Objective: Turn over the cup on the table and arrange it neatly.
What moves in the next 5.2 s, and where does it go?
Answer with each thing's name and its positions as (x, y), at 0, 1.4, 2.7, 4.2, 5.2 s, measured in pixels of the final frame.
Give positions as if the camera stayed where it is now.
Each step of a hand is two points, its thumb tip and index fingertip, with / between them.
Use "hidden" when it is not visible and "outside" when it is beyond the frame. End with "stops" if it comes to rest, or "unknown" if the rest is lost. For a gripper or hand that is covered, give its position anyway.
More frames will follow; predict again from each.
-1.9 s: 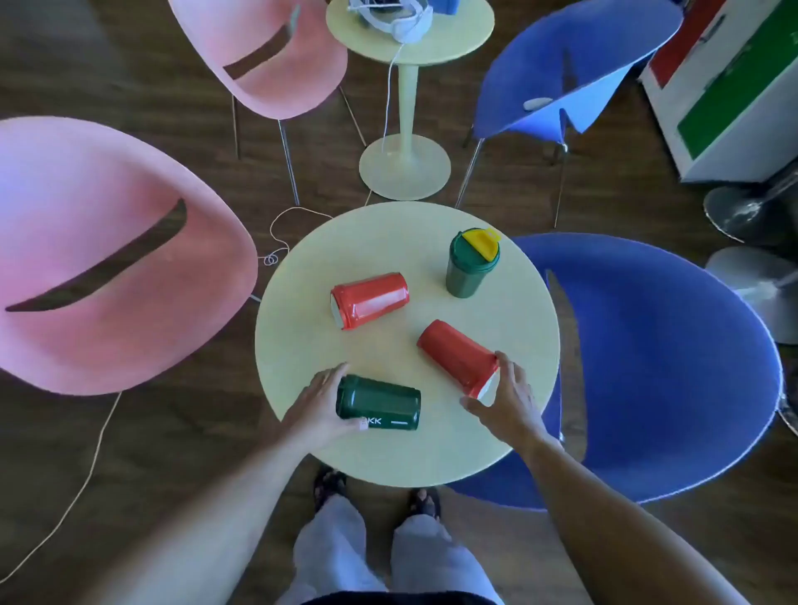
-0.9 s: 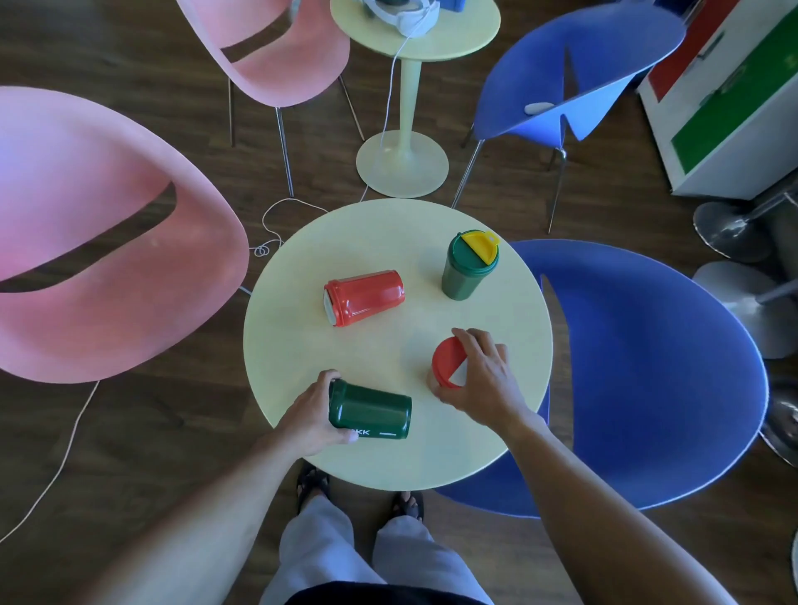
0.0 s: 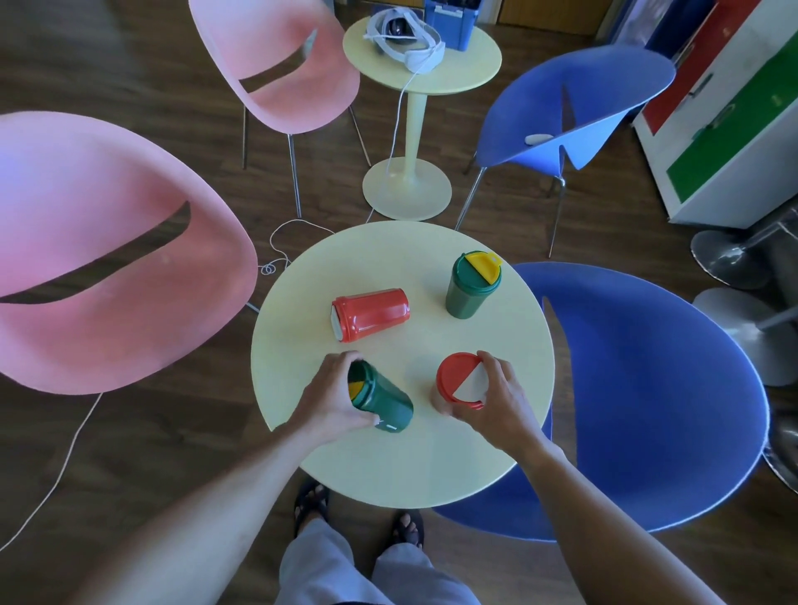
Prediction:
green cup with yellow lid flap: (379, 397) (397, 374) stops
green cup with yellow lid flap: (473, 284) (473, 284) (473, 284) (466, 277) (441, 324)
left hand: (377, 422)/(363, 361) (410, 403)/(383, 342) (416, 403)/(392, 348) (364, 324)/(349, 285) (363, 331)/(348, 291)
right hand: (442, 405)/(479, 351) (428, 400)/(463, 351) (430, 400)/(465, 351) (454, 257)/(489, 234) (421, 323)/(444, 291)

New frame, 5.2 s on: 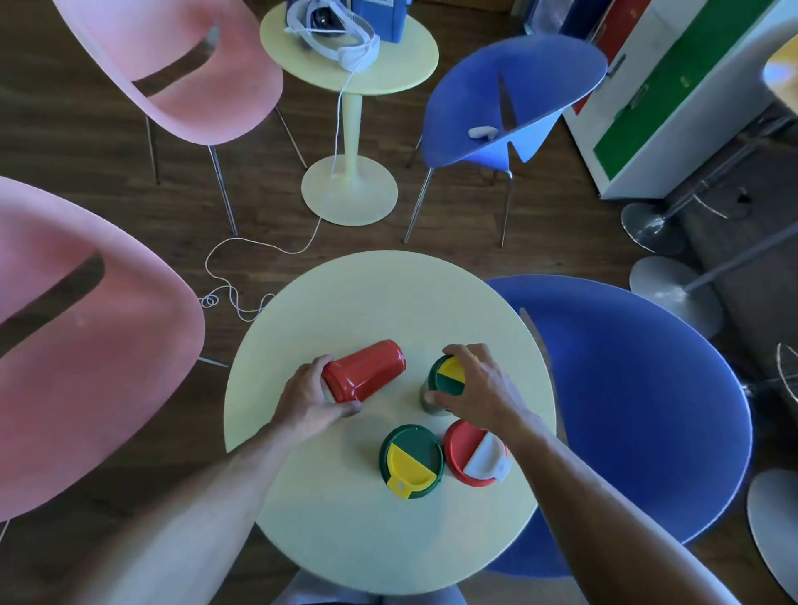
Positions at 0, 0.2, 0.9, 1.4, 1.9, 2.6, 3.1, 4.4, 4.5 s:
red cup with white lid flap: (364, 372) (366, 363) (373, 365) (394, 377) (406, 395) stops
left hand: (363, 407)/(333, 357) (371, 386)/(344, 331) (381, 361)/(349, 325) (394, 381)/(382, 342) (404, 400)/(396, 358) (405, 399)/(387, 356) (407, 403)/(380, 358) (437, 493)/(396, 426) (440, 493)/(399, 426)
right hand: (429, 391)/(445, 346) (432, 378)/(458, 338) (454, 373)/(462, 346) (458, 376)/(448, 351) (462, 378)/(454, 351) (461, 382)/(454, 352) (460, 384)/(464, 341) (467, 495)/(486, 423) (466, 495)/(486, 422)

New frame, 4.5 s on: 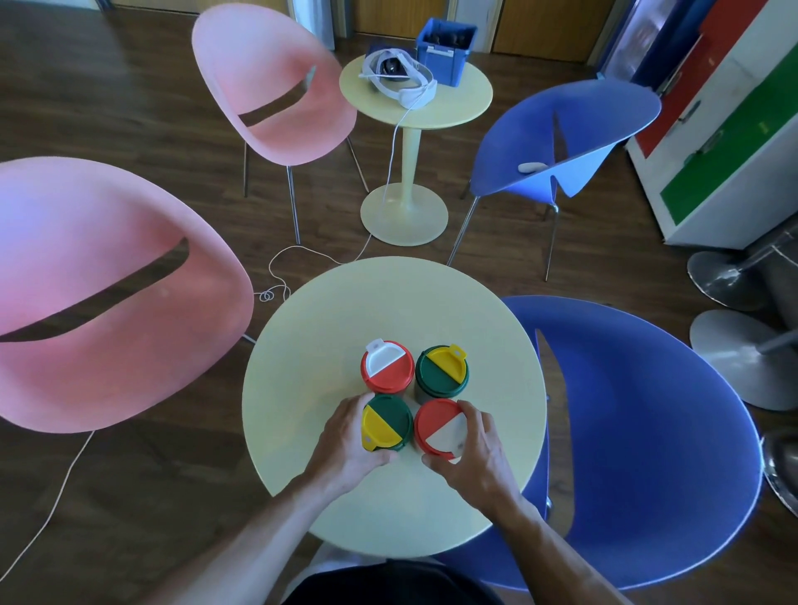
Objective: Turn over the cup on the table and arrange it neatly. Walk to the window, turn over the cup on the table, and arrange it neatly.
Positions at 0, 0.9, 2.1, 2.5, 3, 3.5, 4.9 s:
left hand: (398, 453)/(375, 392) (404, 451)/(376, 391) (404, 408)/(386, 370) (428, 407)/(413, 371) (505, 534)/(505, 472) outside outside
right hand: (423, 462)/(455, 404) (419, 460)/(454, 402) (431, 431)/(451, 384) (454, 401)/(463, 357) (535, 566)/(560, 526) outside outside

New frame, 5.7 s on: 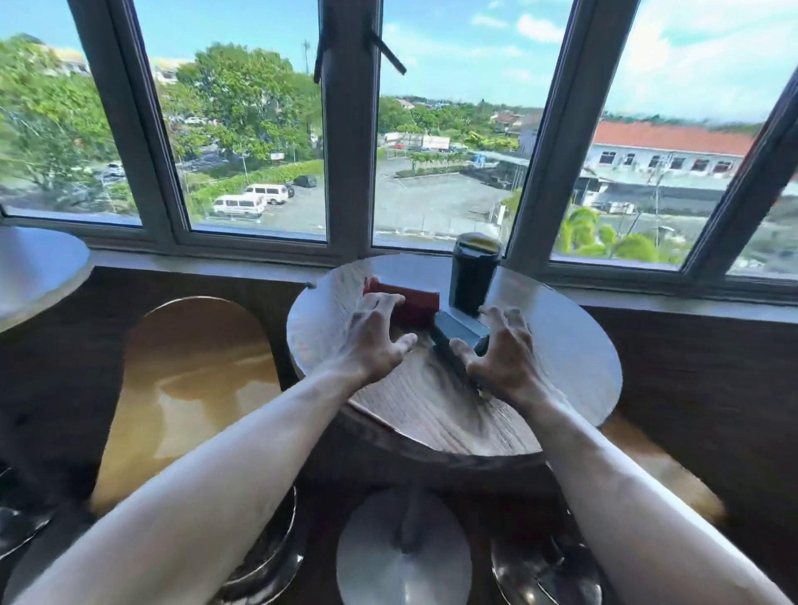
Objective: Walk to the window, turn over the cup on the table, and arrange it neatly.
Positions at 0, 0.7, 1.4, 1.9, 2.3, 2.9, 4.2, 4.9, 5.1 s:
red cup with white lid flap: (404, 304) (402, 299) (407, 299) (419, 295) (423, 311) (421, 315) (419, 312) stops
green cup with yellow lid flap: (458, 339) (470, 337) (484, 337) (486, 335) (486, 335) (481, 334) stops
left hand: (415, 334)/(400, 296) (398, 307)/(378, 270) (406, 309)/(380, 273) (430, 297)/(407, 243) (441, 315)/(426, 257) (439, 304)/(425, 274) (442, 289)/(421, 253) (441, 292)/(434, 243) (441, 291)/(431, 243)
right hand: (452, 344)/(479, 312) (455, 354)/(488, 312) (454, 309)/(493, 283) (463, 314)/(504, 278) (469, 320)/(500, 281) (464, 320)/(491, 282) (462, 270)/(490, 253) (449, 248)/(472, 237) (447, 252)/(465, 234)

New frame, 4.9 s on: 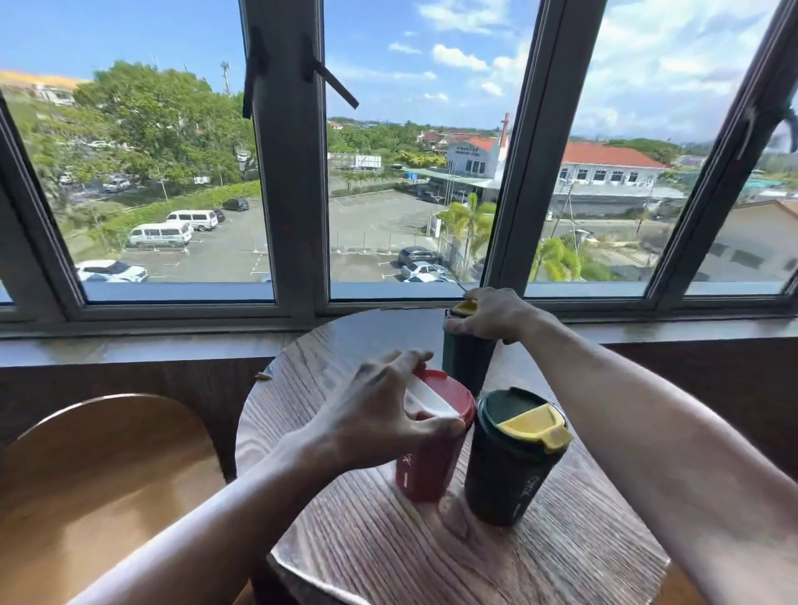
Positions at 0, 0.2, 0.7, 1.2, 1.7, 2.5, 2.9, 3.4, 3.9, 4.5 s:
red cup with white lid flap: (433, 437) (431, 435) (434, 443) (435, 444) (443, 454) (447, 455) (445, 453) (449, 455) stops
green cup with yellow lid flap: (468, 347) (469, 345) (473, 368) stops
left hand: (467, 423)/(437, 339) (468, 422)/(433, 338) (465, 424)/(432, 343) (467, 443)/(418, 357) (474, 455)/(429, 369) (479, 460)/(427, 366) (471, 444)/(427, 368) (485, 443)/(439, 375) (493, 445)/(438, 373) (486, 447)/(440, 371)
right hand: (443, 324)/(464, 303) (443, 333)/(457, 302) (453, 370)/(456, 333) (511, 398)/(522, 344) (527, 483)/(516, 385) (531, 473)/(523, 370) (522, 457)/(518, 376) (512, 439)/(515, 372) (515, 445)/(516, 376) (515, 448)/(520, 376)

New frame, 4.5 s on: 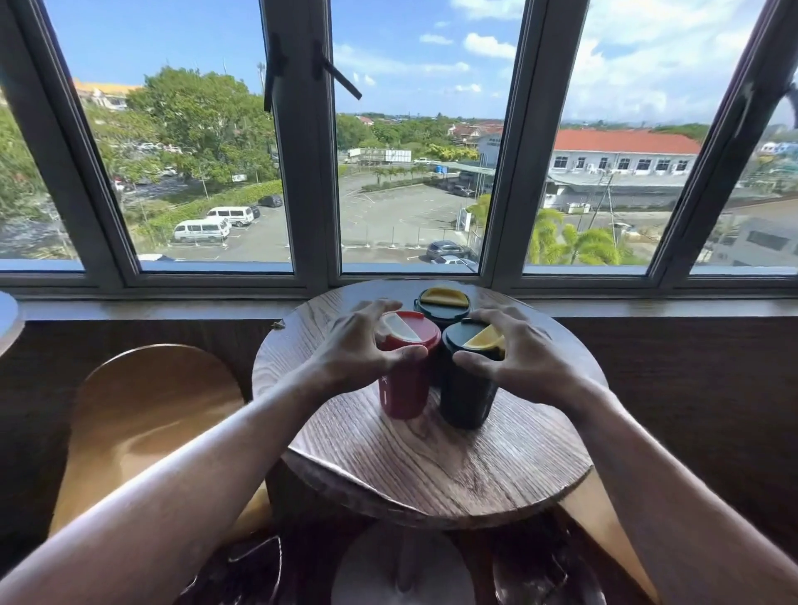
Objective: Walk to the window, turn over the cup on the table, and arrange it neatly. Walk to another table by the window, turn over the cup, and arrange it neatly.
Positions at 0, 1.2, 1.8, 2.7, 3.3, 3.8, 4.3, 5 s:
left hand: (429, 353)/(403, 304) outside unknown
right hand: (454, 358)/(469, 311) outside outside outside outside outside outside outside

